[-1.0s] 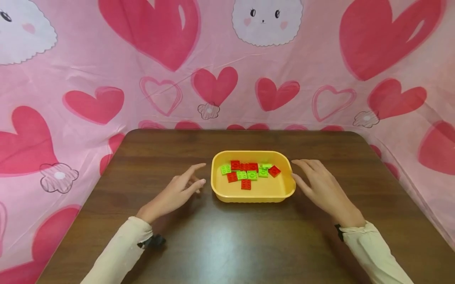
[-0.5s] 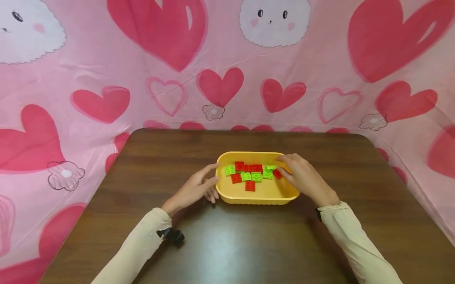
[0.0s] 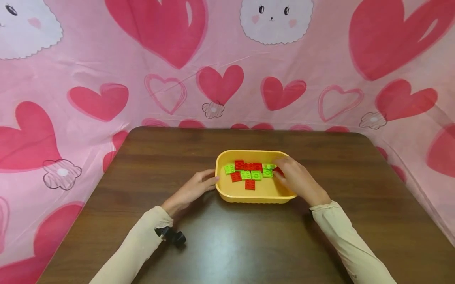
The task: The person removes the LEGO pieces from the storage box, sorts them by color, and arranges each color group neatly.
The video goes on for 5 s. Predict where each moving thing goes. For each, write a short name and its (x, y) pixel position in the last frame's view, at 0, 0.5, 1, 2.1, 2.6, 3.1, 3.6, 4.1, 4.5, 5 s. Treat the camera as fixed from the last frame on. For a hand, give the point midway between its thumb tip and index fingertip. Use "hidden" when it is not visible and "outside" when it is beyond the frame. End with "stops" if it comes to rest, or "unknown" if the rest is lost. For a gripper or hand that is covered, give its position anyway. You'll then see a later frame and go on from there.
green square LEGO brick: (270, 166) (272, 167) (274, 167) (251, 180) (236, 202) stops
green square LEGO brick: (267, 173) (267, 173) (267, 173) (267, 173) (267, 173) (267, 173) (267, 173) (268, 166) (268, 163) (266, 167)
left hand: (218, 175) (220, 174) (218, 168) (223, 160) stops
right hand: (273, 170) (274, 172) (273, 168) (250, 180) (233, 202) (236, 208) (237, 202) (255, 173) (266, 167) (266, 172)

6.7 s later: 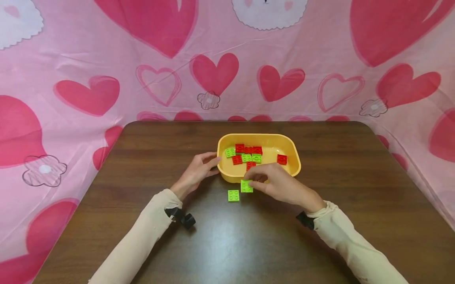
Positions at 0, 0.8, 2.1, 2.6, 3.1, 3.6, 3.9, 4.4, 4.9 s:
green square LEGO brick: (247, 186) (247, 197) stops
right hand: (246, 186) (245, 201) (244, 198) (254, 170) (258, 159) (257, 164) (257, 167) (260, 158) (262, 156)

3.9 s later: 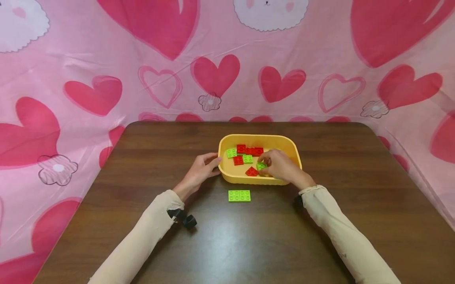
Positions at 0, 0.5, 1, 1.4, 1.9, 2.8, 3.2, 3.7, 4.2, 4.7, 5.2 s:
green square LEGO brick: (262, 166) (263, 164) (265, 158) (267, 148) (254, 168) (259, 196) stops
right hand: (258, 169) (260, 160) (262, 158) (264, 152) (254, 174) (260, 202) (260, 203) (259, 203) (258, 195) (257, 169) (251, 162)

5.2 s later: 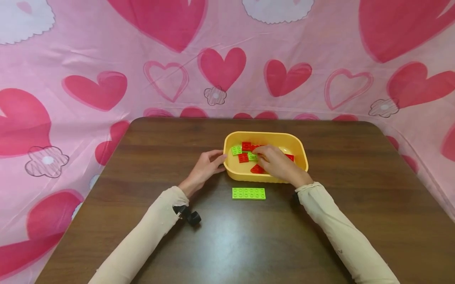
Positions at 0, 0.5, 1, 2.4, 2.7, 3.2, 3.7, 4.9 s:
green square LEGO brick: (252, 156) (253, 157) (258, 160) (261, 155) (258, 167) (267, 189) stops
right hand: (254, 157) (253, 159) (258, 161) (259, 159) (257, 173) (268, 194) (273, 195) (273, 194)

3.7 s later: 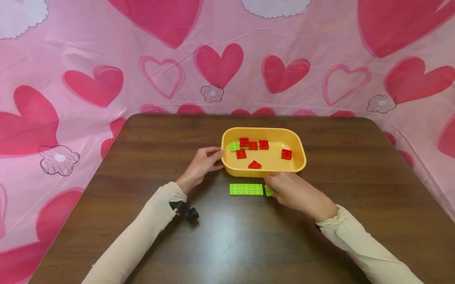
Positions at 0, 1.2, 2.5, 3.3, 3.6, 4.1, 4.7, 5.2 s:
green square LEGO brick: (245, 148) (245, 148) hidden hidden hidden (252, 164) (254, 150) (260, 146)
red square LEGO brick: (244, 142) (244, 142) hidden hidden (252, 160) (249, 160) (246, 152) (246, 152)
right hand: (271, 193) (271, 191) (241, 148) (246, 157) (250, 151) (250, 164) (253, 146) (261, 144)

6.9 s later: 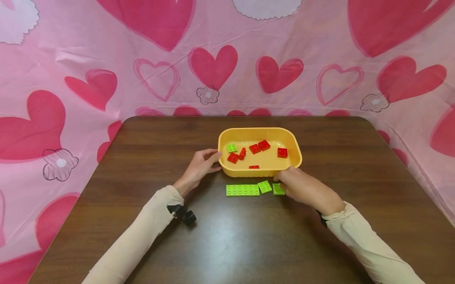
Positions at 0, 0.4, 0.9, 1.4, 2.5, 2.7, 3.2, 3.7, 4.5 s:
right hand: (275, 188) (274, 188) (273, 190) (272, 194) (262, 175) (252, 165) (233, 147) (231, 150) (238, 152)

